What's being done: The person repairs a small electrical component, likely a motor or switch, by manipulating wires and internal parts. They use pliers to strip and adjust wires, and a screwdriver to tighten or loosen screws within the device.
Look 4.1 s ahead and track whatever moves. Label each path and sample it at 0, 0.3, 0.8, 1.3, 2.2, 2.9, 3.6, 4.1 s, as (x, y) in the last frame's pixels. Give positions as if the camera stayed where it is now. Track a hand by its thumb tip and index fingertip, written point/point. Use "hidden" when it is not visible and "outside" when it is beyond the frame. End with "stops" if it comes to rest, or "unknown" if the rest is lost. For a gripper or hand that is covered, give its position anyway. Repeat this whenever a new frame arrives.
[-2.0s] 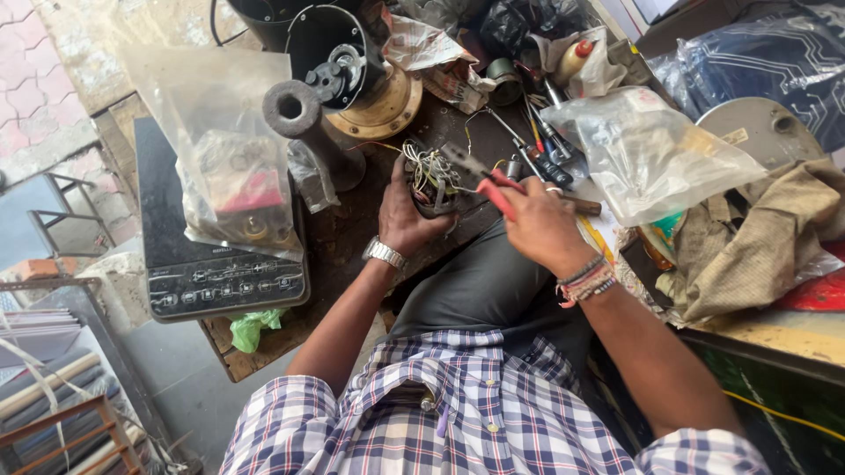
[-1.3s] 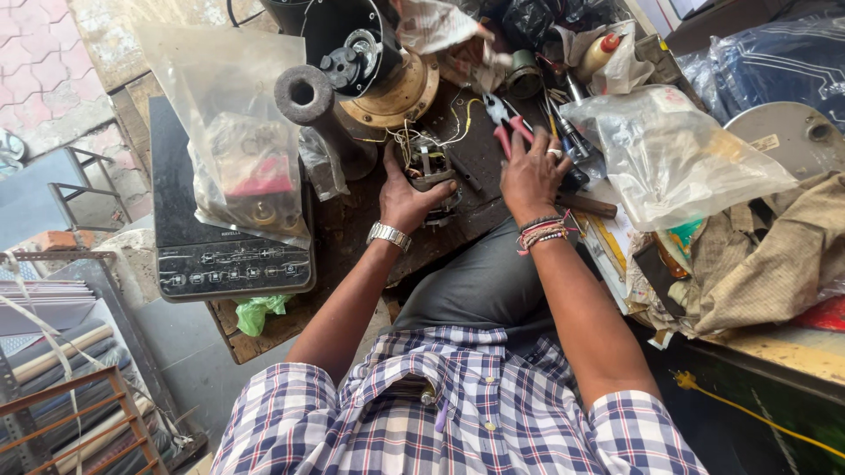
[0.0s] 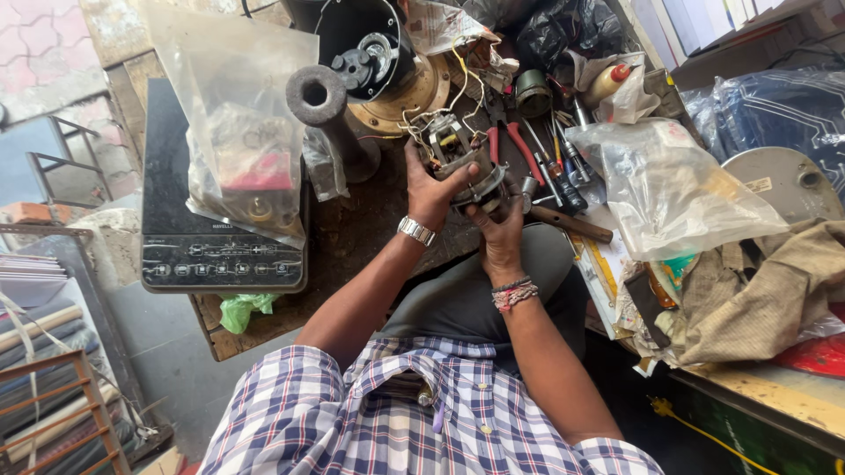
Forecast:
small electric motor with wires: (458, 161) (462, 159) (462, 159) (443, 171) (440, 168) (449, 164) stops
wooden-handled hammer: (560, 219) (560, 219) (560, 219) (551, 204) (546, 191) stops
left hand: (471, 169)/(424, 129) (473, 166)/(426, 127) (473, 169)/(427, 131) (440, 168)/(435, 143) (429, 152)/(425, 134) (451, 164)/(426, 134) stops
right hand: (469, 209)/(502, 171) (499, 196)/(507, 169) (485, 206)/(502, 176) (529, 212)/(538, 195) (527, 212)/(543, 187) (543, 205)/(557, 185) (492, 203)/(503, 168) (464, 212)/(500, 174)

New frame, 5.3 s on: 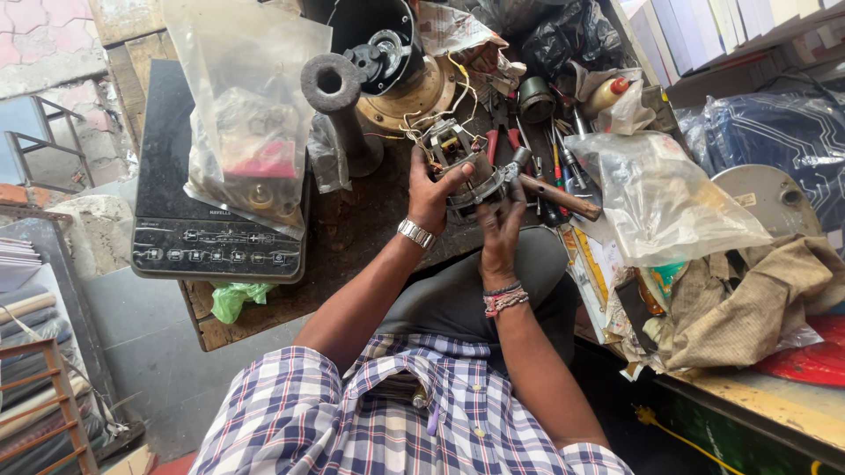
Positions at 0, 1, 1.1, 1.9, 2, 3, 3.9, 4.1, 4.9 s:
small electric motor with wires: (459, 164) (461, 164) (462, 166) (462, 164) (463, 165) (460, 163) (428, 182) (433, 183) (455, 203)
left hand: (464, 168)/(437, 135) (465, 169)/(440, 135) (467, 170)/(442, 135) (466, 169)/(440, 134) (468, 172)/(442, 134) (461, 167)/(436, 134) (445, 207)/(398, 140) (447, 215)/(412, 146) (453, 240)/(442, 172)
right hand: (483, 207)/(514, 177) (495, 204)/(501, 178) (497, 203)/(501, 179) (472, 215)/(505, 180) (474, 215)/(507, 178) (473, 211)/(506, 175) (491, 192)/(497, 175) (495, 180)/(496, 167) (488, 175)/(484, 171)

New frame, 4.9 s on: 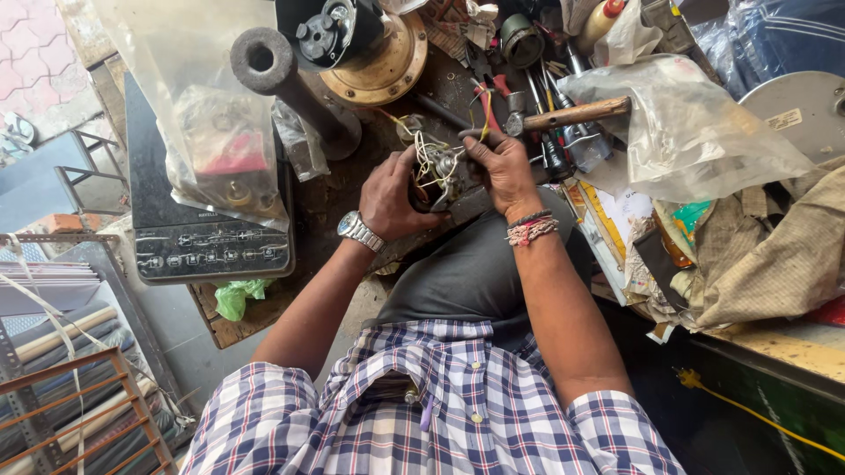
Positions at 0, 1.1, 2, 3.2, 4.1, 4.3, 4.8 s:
small electric motor with wires: (436, 175) (424, 153) (426, 151) (430, 153) (422, 151) (421, 147) (420, 144)
left hand: (440, 216)/(416, 144) (438, 187)/(398, 108) (441, 168)/(434, 94) (443, 113)/(439, 106) (442, 109)/(434, 103) (442, 107)/(434, 101) (437, 97)/(430, 97)
right hand: (467, 140)/(464, 136) (457, 137)/(457, 101) (462, 150)/(467, 146) (466, 156)/(468, 149) (481, 42)/(484, 47) (472, 28)/(474, 35) (478, 23)/(481, 35)

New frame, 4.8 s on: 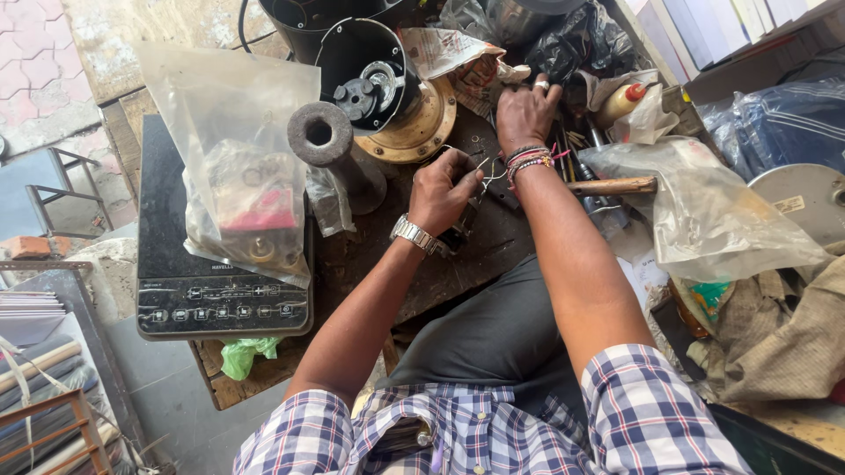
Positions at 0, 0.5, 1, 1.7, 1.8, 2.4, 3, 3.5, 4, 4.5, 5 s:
small electric motor with wires: (458, 215) (457, 219) (464, 219) (463, 226) (460, 230) stops
small red-handled knife: hidden hidden hidden (546, 157) (523, 185) (516, 197) (495, 202) (498, 196) (497, 195) (501, 197) (520, 192)
left hand: (480, 173)/(472, 171) (477, 171)/(470, 170) (483, 175)/(475, 172) (477, 173)/(476, 165) (475, 177)/(472, 171) (477, 186)/(477, 182) (481, 193)/(481, 191) (483, 194)/(484, 192) (483, 194)/(487, 189) (481, 193)/(484, 188) (483, 187)/(476, 183)
right hand: (512, 97)/(512, 107) (524, 89)/(520, 100) (514, 96)/(512, 105) (550, 179)/(552, 159) (535, 206)/(531, 186) (504, 205)/(512, 181) (490, 209)/(493, 193) (491, 201)/(498, 189) (494, 202)/(500, 189) (492, 200)/(506, 190) (513, 196)/(515, 185)

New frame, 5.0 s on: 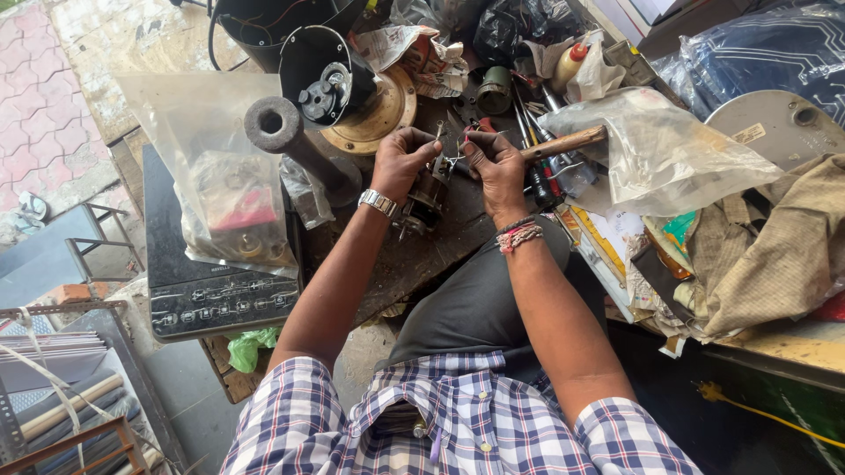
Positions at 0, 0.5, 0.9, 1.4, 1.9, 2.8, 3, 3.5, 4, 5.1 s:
small red-handled knife: (473, 142) (451, 154) (450, 153) (452, 154) (448, 154) (455, 153) (476, 148) (485, 149) (486, 148) (451, 150)
left hand: (439, 146)/(434, 144) (439, 152)/(439, 149) (442, 154)/(437, 151) (437, 151)/(439, 147) (434, 152)/(439, 151) (433, 146)/(438, 148) (436, 147)/(438, 146) (442, 150)/(439, 149) (451, 164)/(447, 149) (435, 147)/(437, 148)
right hand: (466, 147)/(468, 138) (447, 159)/(447, 148) (448, 161)/(449, 147) (447, 160)/(450, 146) (443, 161)/(446, 147) (447, 156)/(452, 142) (448, 156)/(451, 148) (460, 148)/(462, 141) (463, 144)/(465, 150) (448, 152)/(452, 143)

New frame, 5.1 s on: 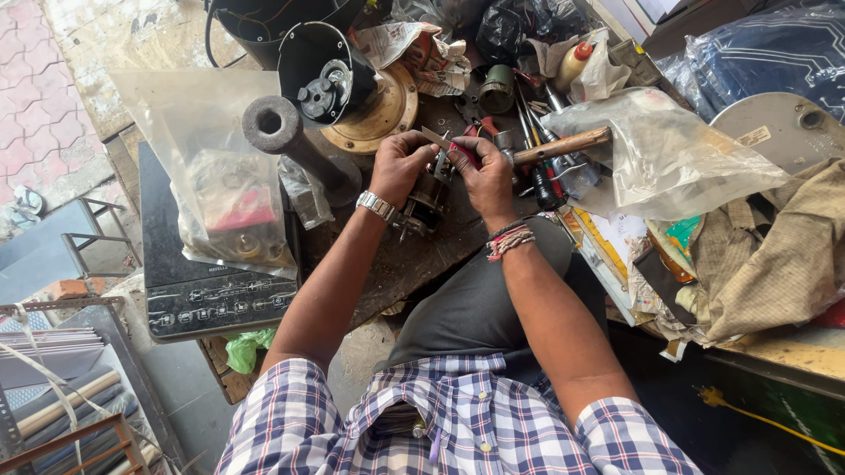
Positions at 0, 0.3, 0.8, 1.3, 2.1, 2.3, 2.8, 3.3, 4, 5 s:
small red-handled knife: (453, 150) (465, 150) (481, 142) (485, 136) (480, 166) (481, 165) (522, 143) hidden hidden hidden
left hand: (436, 147)/(438, 148) (438, 151)/(441, 145) (442, 155)/(443, 149) (440, 148)/(441, 141) (446, 161)/(445, 154) (447, 162)/(444, 157) (440, 160)/(436, 157) (442, 162)/(441, 156) (446, 159)/(449, 150) (445, 180)/(453, 168)
right hand: (449, 153)/(454, 143) (456, 150)/(451, 148) (462, 147)/(461, 144) (474, 139)/(473, 128) (456, 163)/(454, 152) (456, 167)/(454, 153) (519, 127)/(514, 123) (453, 163)/(451, 151) (482, 144)/(480, 143) (451, 189)/(468, 180)

